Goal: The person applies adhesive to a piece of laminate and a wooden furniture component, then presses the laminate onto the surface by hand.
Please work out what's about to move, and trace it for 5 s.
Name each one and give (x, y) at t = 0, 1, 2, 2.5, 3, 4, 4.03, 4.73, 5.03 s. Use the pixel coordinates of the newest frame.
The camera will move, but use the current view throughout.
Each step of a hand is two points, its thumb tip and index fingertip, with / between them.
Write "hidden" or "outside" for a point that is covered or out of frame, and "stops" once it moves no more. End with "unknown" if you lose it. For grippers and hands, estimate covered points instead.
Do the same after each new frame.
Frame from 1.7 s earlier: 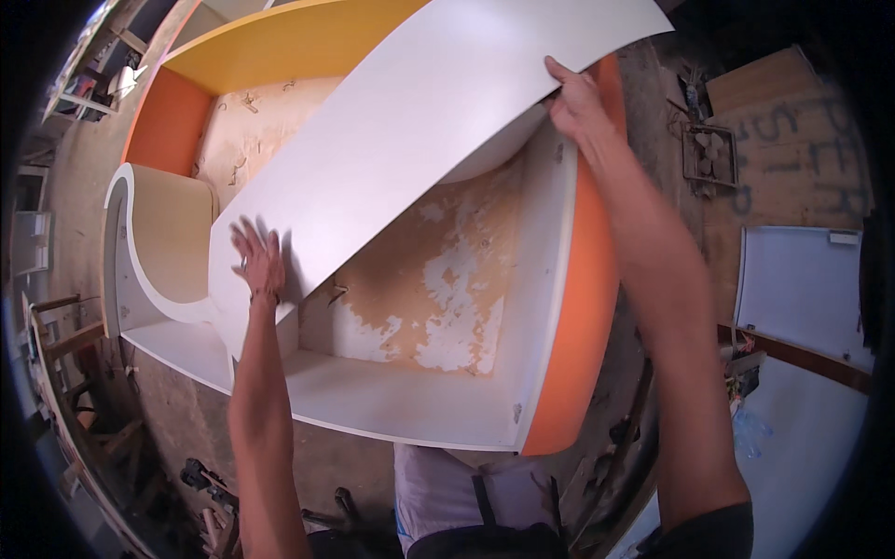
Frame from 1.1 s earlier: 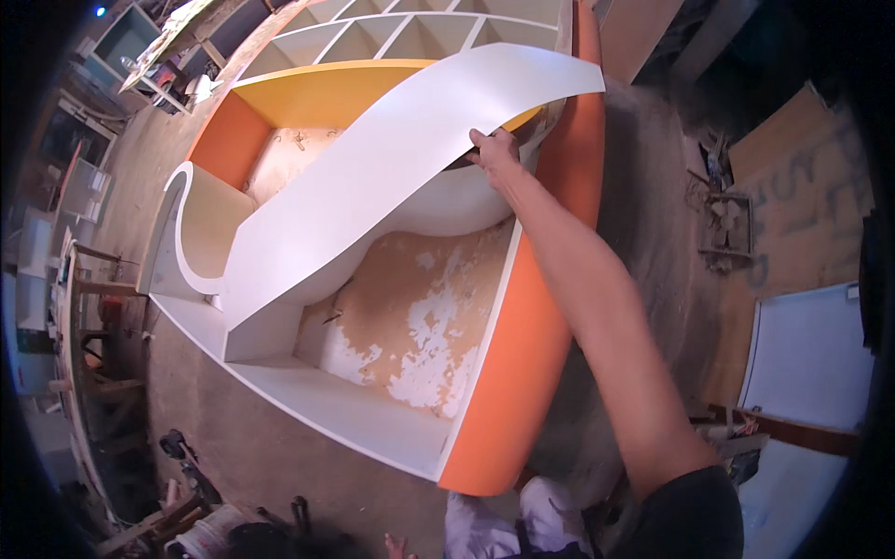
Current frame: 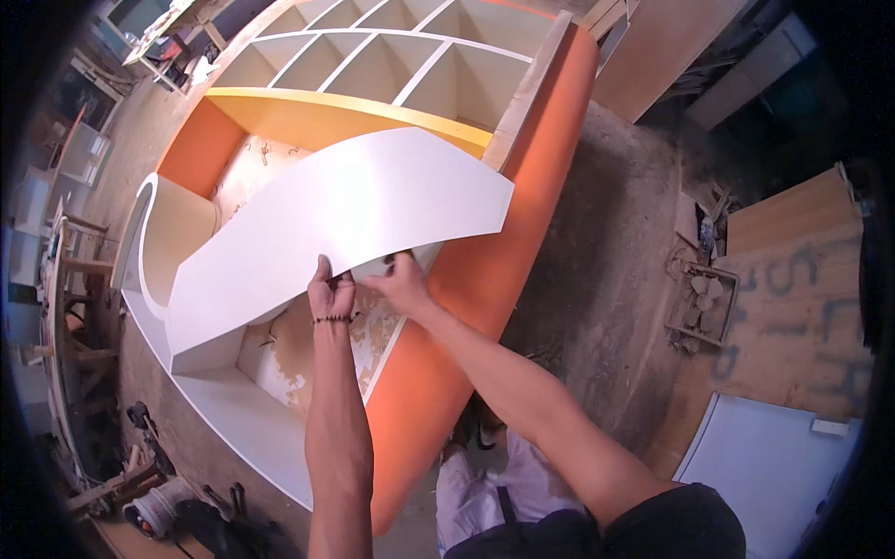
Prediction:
white laminate sheet: (336, 217) (380, 223) (379, 227) (379, 228) (379, 230) (386, 207) (385, 207) (382, 208) (379, 231)
left hand: (326, 252)/(337, 242) (327, 294)/(336, 287) (330, 300)/(338, 298) (331, 301)/(339, 299) (335, 302)/(340, 304) (474, 212)/(434, 195) (474, 212)/(434, 195) (346, 260)/(314, 280) (335, 303)/(343, 308)
right hand: (378, 275)/(390, 249) (508, 199)/(504, 200) (509, 194)/(504, 194) (509, 196)/(503, 198) (510, 198)/(503, 202) (536, 185)/(539, 186) (536, 185)/(539, 185) (521, 187)/(520, 191) (515, 191)/(517, 200)

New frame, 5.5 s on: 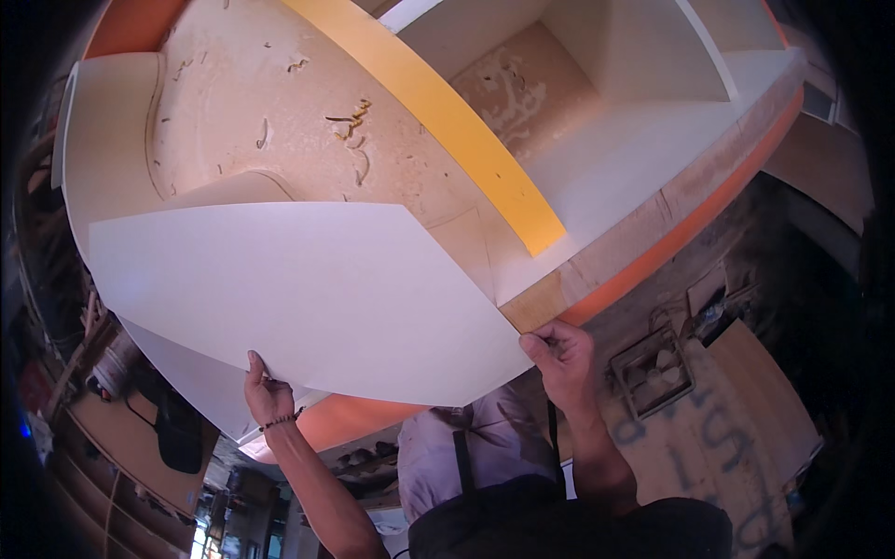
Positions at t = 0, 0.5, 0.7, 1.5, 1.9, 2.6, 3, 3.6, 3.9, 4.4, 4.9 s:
white laminate sheet: (296, 296) (256, 280) (250, 267) (267, 254) (276, 254) (222, 231) (207, 224) (216, 198) (218, 215) (214, 206) (212, 219)
left hand: (248, 353)/(258, 343) (266, 326)/(271, 317) (270, 322)/(272, 313) (272, 314)/(273, 302) (270, 311)/(270, 304) (230, 312)/(241, 293) (201, 329)/(204, 283) (206, 281)/(214, 246) (230, 340)/(239, 307) (298, 335)/(304, 324) (296, 329)/(301, 317)
right hand: (524, 337)/(522, 339) (438, 364)/(454, 309) (406, 358)/(412, 301) (297, 357)/(275, 317) (421, 333)/(425, 286) (320, 352)/(285, 319) (217, 318)/(188, 289) (151, 252)/(135, 220) (234, 311)/(213, 273) (136, 238)/(123, 205) (162, 271)/(144, 235)

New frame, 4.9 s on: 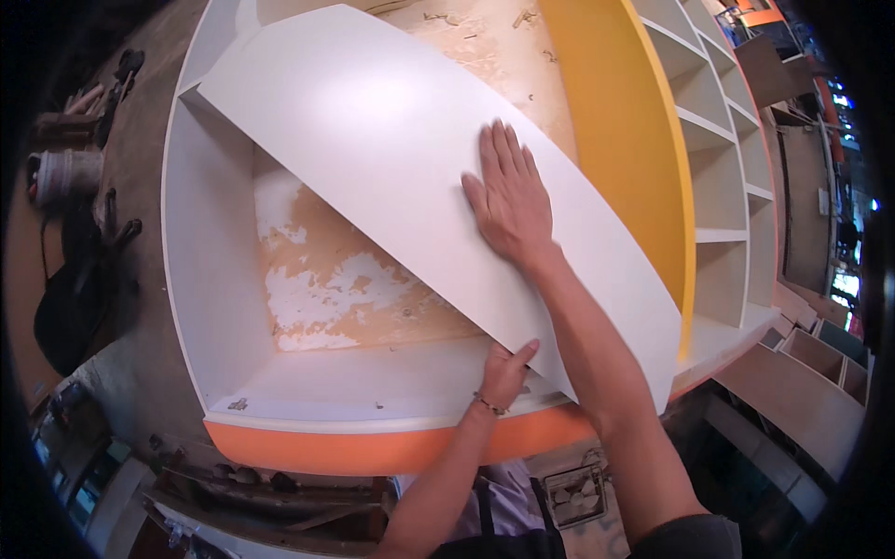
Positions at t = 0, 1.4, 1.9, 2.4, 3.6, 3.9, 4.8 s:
white laminate sheet: (436, 168) (573, 286) (547, 266) (543, 257) (422, 132) stops
left hand: (538, 342)/(537, 335) (540, 329)/(525, 323) (539, 333)/(525, 323) (543, 327)/(527, 324) (181, 253)/(176, 256) (186, 250)/(184, 255) (196, 254)/(196, 262)
right hand: (461, 164)/(487, 117) (615, 409)/(643, 378) (566, 379)/(591, 339) (629, 404)/(657, 376) (501, 158)/(523, 118) (560, 284)/(589, 248) (441, 97)/(475, 66)

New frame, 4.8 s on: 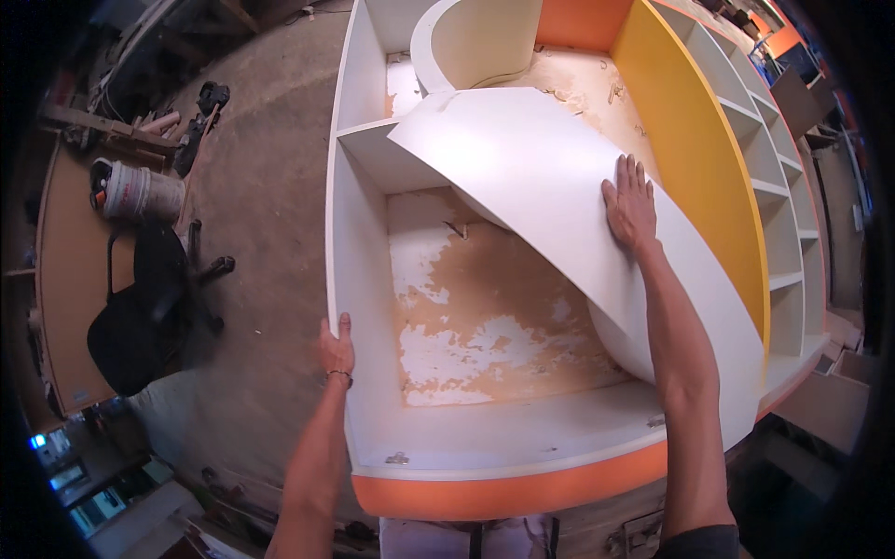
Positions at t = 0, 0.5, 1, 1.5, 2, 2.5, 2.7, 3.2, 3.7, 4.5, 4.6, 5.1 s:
white laminate sheet: (580, 203) (580, 203) (580, 203) (580, 203) (556, 183) (566, 212) (561, 205) (564, 185) (571, 188) (573, 182) (568, 178) (563, 172)
left hand: (346, 314)/(336, 321) (355, 315)/(350, 315) (347, 315)/(347, 315) (347, 222)/(338, 201) (438, 131)/(432, 138) stops
right hand: (610, 188)/(629, 163) (605, 330)/(634, 307) (620, 326)/(651, 309) (639, 262)/(666, 265) unknown

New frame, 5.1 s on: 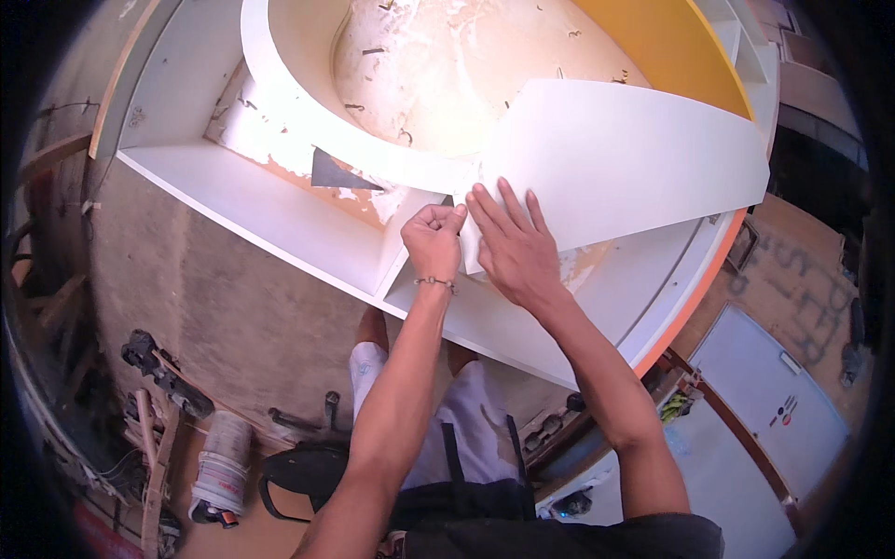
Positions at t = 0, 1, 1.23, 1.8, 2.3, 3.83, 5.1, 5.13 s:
right hand: (482, 233)/(472, 191) (477, 218)/(477, 170) (478, 217)/(477, 169) (454, 188)/(524, 129) (460, 191)/(519, 129) (470, 168)/(526, 126) (469, 183)/(521, 140) (471, 185)/(522, 143)

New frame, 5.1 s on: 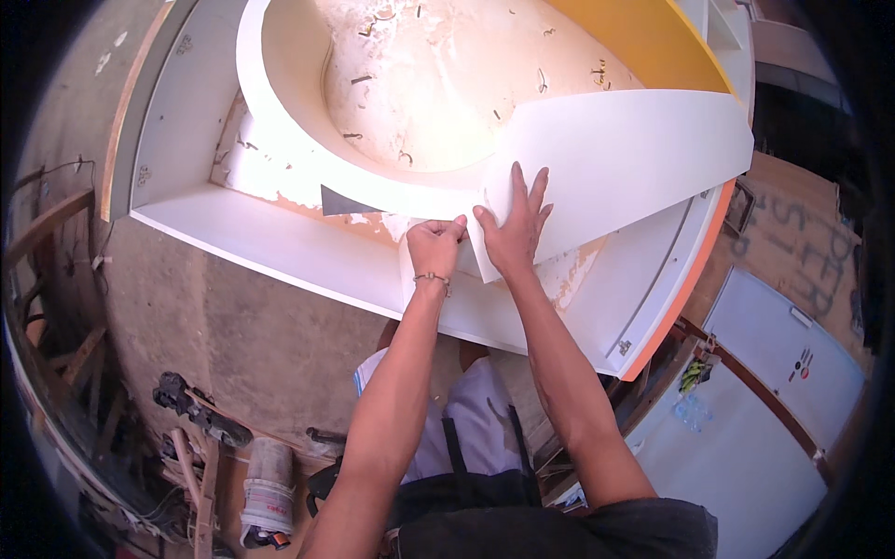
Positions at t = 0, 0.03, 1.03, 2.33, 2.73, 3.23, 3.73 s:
left hand: (463, 218)/(462, 231) (464, 218)/(462, 231) (458, 230)/(448, 239) (479, 167)/(453, 149) (473, 175)/(445, 155) (477, 165)/(455, 150) (462, 176)/(446, 157)
right hand: (478, 207)/(519, 162) (480, 208)/(521, 164) (512, 182)/(557, 156) (567, 125)/(597, 104) (622, 80)/(648, 74) (522, 129)/(562, 100) (632, 71)/(663, 70)

